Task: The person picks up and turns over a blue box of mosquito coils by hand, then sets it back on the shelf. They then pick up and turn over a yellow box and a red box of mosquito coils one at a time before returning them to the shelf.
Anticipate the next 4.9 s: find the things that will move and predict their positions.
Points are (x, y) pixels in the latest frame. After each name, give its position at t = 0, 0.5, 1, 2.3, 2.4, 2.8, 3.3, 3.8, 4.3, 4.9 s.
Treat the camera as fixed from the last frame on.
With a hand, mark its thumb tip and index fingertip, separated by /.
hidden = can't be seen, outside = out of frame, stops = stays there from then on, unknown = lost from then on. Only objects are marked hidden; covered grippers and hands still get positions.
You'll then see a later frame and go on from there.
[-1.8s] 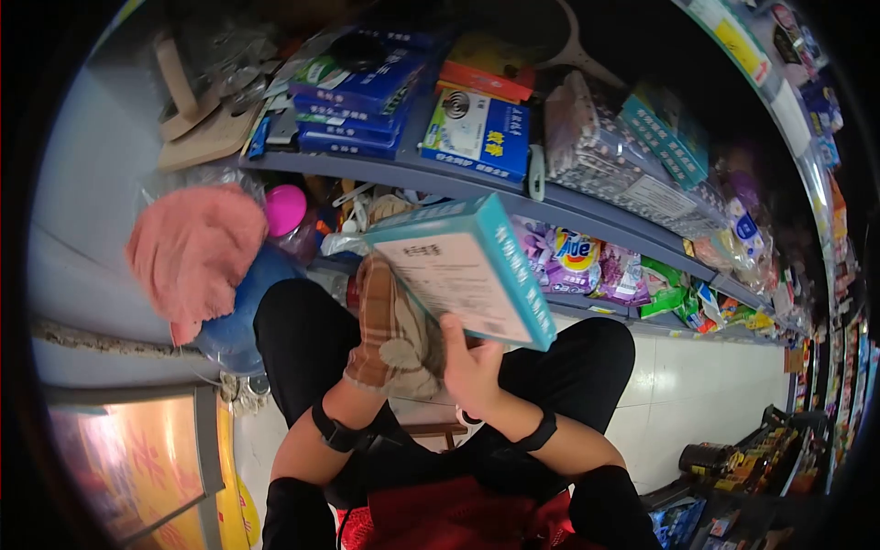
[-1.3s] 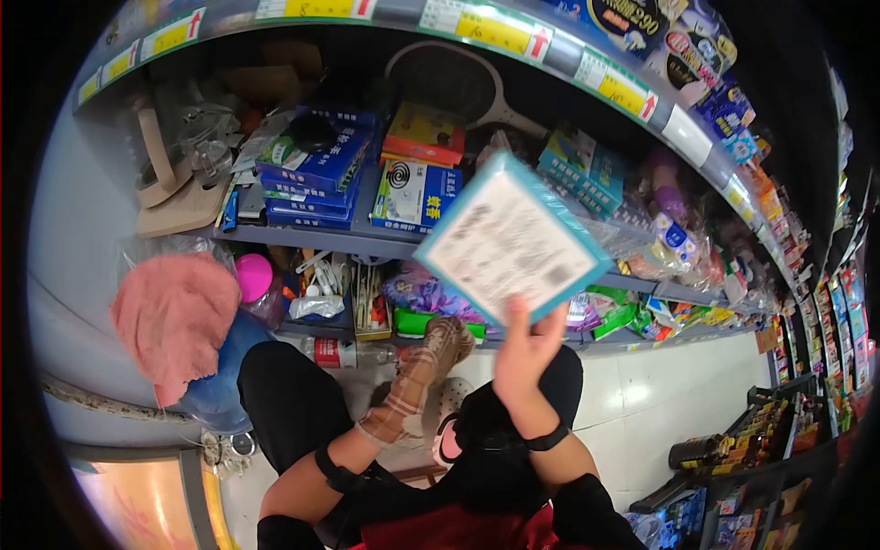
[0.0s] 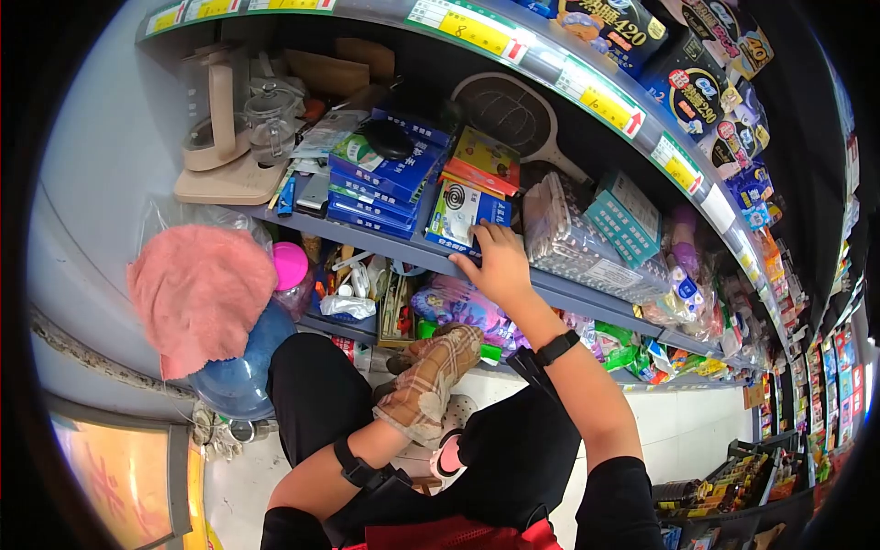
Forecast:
blue and white mosquito coil box: (467, 217) (463, 252) (467, 256) (410, 343) (416, 347) (434, 357) (429, 357) (426, 365) (430, 366) (434, 371)
brown plaid cloth: (430, 381) (415, 371) (398, 343) (385, 384) (382, 388) (391, 387) (386, 394) (385, 384) (406, 362) (445, 311)
left hand: (446, 345)/(459, 334) (438, 352)/(452, 333) (431, 324)/(432, 303) (391, 327)/(431, 307) (406, 321)/(437, 315) (427, 332)/(458, 331) (428, 355)/(442, 334) (402, 364)/(427, 334) (422, 351)/(439, 320) (434, 355)/(443, 319)
right hand: (457, 257)/(475, 229) (473, 296)/(472, 265) (491, 291)/(469, 296) (427, 401)/(430, 357) (426, 415)/(432, 352) (428, 420)/(453, 315) (423, 416)/(460, 315) (415, 423)/(455, 325) (413, 428)/(452, 333) (418, 435)/(460, 332)

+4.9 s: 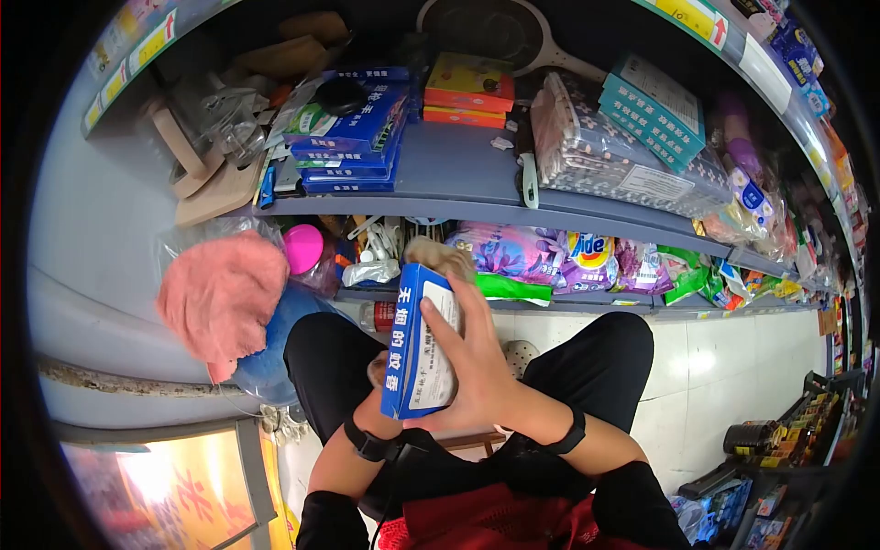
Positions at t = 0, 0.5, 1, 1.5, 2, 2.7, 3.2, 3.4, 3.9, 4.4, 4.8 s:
blue and white mosquito coil box: (422, 341) (471, 307) (508, 274) (498, 327) (490, 318) (441, 367) (448, 347) (435, 366) (468, 329) (455, 359) (506, 302)
brown plaid cloth: (424, 268) (427, 345) (414, 334) (434, 390) (418, 380) (408, 373) (403, 360) (396, 367) (420, 367) (418, 368) (440, 372)
left hand: (412, 324)/(429, 277) (434, 291)/(458, 270) (429, 292)/(440, 272) (462, 347)/(489, 335) (444, 342)/(471, 317) (457, 337)/(479, 315) (431, 312)/(466, 297) (439, 337)/(452, 292) (452, 327)/(462, 295) (455, 324)/(476, 310) (465, 345)/(470, 318)
right hand: (409, 416)/(426, 296) (488, 355)/(505, 255) (571, 263)/(564, 252) (538, 275)/(539, 252) (527, 270)/(533, 240) (461, 328)/(466, 292) (473, 302)/(466, 263) (456, 323)/(450, 280) (489, 279)/(483, 255) (478, 308)/(470, 294) (547, 255)/(537, 262)

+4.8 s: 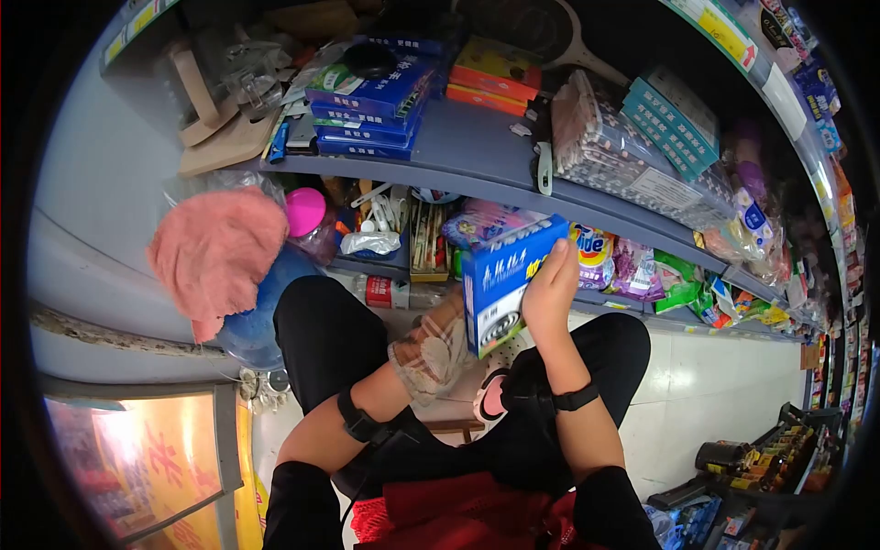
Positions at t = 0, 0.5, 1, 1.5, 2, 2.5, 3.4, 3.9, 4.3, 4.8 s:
blue and white mosquito coil box: (510, 283) (493, 277) (502, 268) (524, 255) (519, 245) (499, 219) (527, 263) (520, 215) (488, 219) (535, 192)
brown plaid cloth: (433, 349) (405, 319) (408, 292) (464, 325) (403, 311) (431, 324) (420, 302) (435, 341) (432, 331) (394, 311)
left hand: (461, 324)/(469, 298) (433, 279)/(434, 255) (425, 272)/(418, 246) (493, 343)/(505, 306) (416, 280)/(421, 255) (441, 296)/(436, 264) (463, 285)/(471, 253) (481, 330)/(502, 309) (472, 306)/(491, 279) (442, 289)/(459, 255)
right hand: (556, 241)/(545, 248) (557, 242)/(531, 231) (562, 244)/(536, 242) (581, 243)/(551, 241) (594, 245)/(562, 227) (568, 253)/(547, 225) (597, 247)/(570, 229) (589, 258)/(576, 215) (522, 283)/(542, 268) (548, 265)/(570, 240)

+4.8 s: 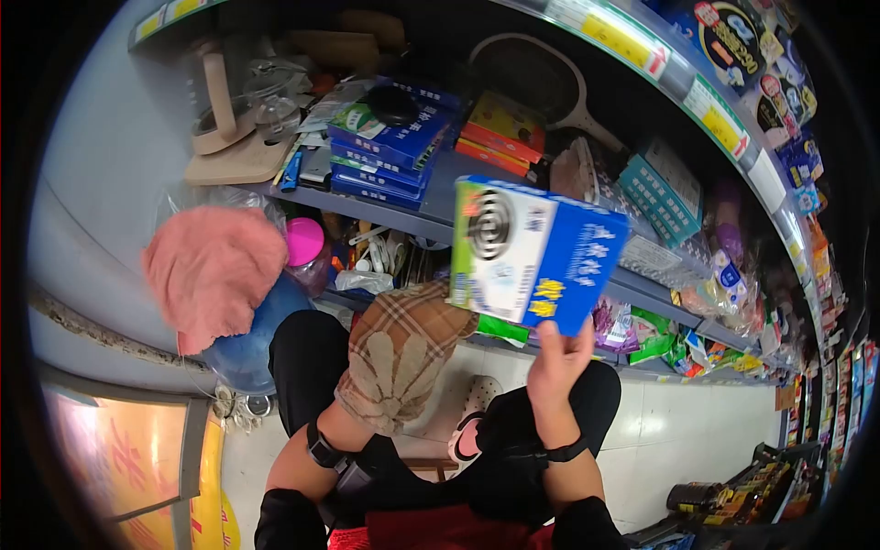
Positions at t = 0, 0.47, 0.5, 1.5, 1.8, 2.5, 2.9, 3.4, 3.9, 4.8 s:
blue and white mosquito coil box: (535, 256) (510, 226) (508, 220) (476, 195) (473, 192) (480, 184) stops
red and yellow mosquito coil box: (505, 126) (505, 126) (505, 126) (505, 126) (505, 126) (505, 126) (502, 123) (502, 174) (394, 338) (386, 376)
brown plaid cloth: (400, 355) (398, 350) (398, 349) (402, 354) (399, 355) (397, 349) (395, 345) (400, 343) (355, 402) (441, 299)
left hand: (446, 338)/(465, 309) (434, 330)/(450, 300) (435, 330)/(451, 300) (434, 337)/(452, 312) (433, 336)/(452, 310) (435, 347)/(448, 310) (426, 338)/(438, 298) (406, 320)/(420, 291) (366, 324)/(413, 298) (376, 344)/(413, 308)
right hand: (543, 323)/(563, 301) (557, 221)/(566, 214) (554, 211)/(564, 205) (463, 230)/(464, 208) (463, 222)/(466, 201) (467, 214)/(473, 197) (498, 143)/(505, 116) (518, 222)/(532, 179) (392, 412)/(392, 298) (392, 437)/(387, 346)

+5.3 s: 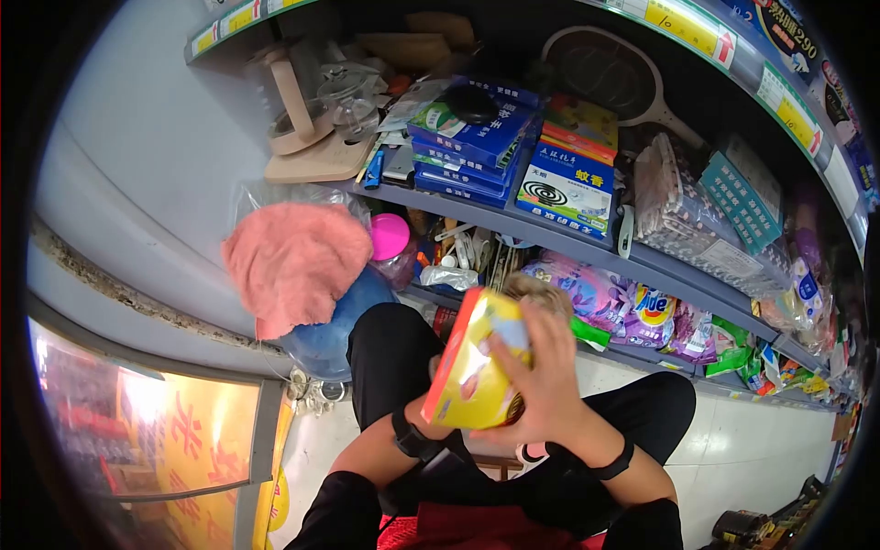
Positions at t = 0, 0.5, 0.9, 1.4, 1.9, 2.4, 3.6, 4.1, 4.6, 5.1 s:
red and yellow mosquito coil box: (481, 362) (507, 332) (490, 345) (514, 330) (524, 332) (584, 297) (501, 349) (472, 357) (488, 342) (511, 331)
brown plaid cloth: (529, 300) (465, 408) (451, 410) (461, 403) (475, 389) (489, 363) (471, 379) (443, 357) (446, 384) (459, 365)
left hand: (476, 343)/(508, 311) (492, 336)/(520, 309) (481, 343)/(510, 305) (504, 342)/(521, 310) (522, 347)/(541, 316) (506, 311)/(538, 304) (527, 360)/(545, 332) (487, 335)/(511, 303) (493, 338)/(512, 308) (493, 312)/(521, 299)
right hand: (478, 422)/(500, 330) (492, 402)/(531, 305) (482, 415)/(510, 316) (496, 402)/(543, 300) (498, 406)/(559, 304) (647, 312)/(624, 276) (479, 407)/(512, 313) (464, 415)/(479, 332) (472, 397)/(506, 318) (532, 347)/(536, 292)

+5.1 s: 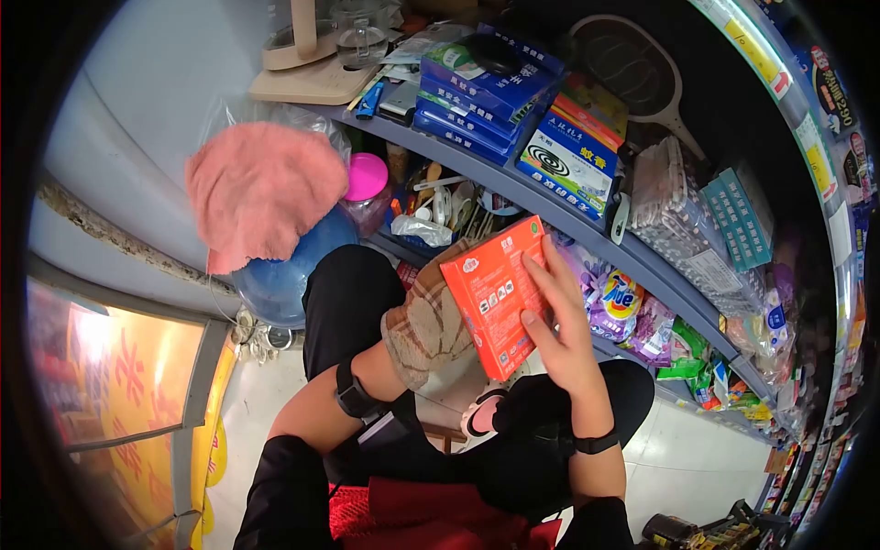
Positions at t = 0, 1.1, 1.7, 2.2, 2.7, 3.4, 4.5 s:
red and yellow mosquito coil box: (500, 296) (574, 268) (563, 343) (580, 336) (573, 278) (573, 322) (566, 302)
brown plaid cloth: (430, 326) (462, 301) (476, 311) (491, 322) (460, 305) (455, 314) (466, 337)
left hand: (477, 273)/(506, 264) (462, 275)/(477, 260) (492, 308)/(513, 286) (545, 326)/(563, 299) (479, 300)/(479, 271) (472, 299)/(500, 276) (489, 314)/(522, 289)
right hand: (518, 316)/(531, 258) (564, 297)/(585, 268) (573, 371)/(575, 309) (585, 357)/(599, 319) (584, 306)/(611, 271) (575, 324)/(584, 288) (603, 316)/(607, 269)

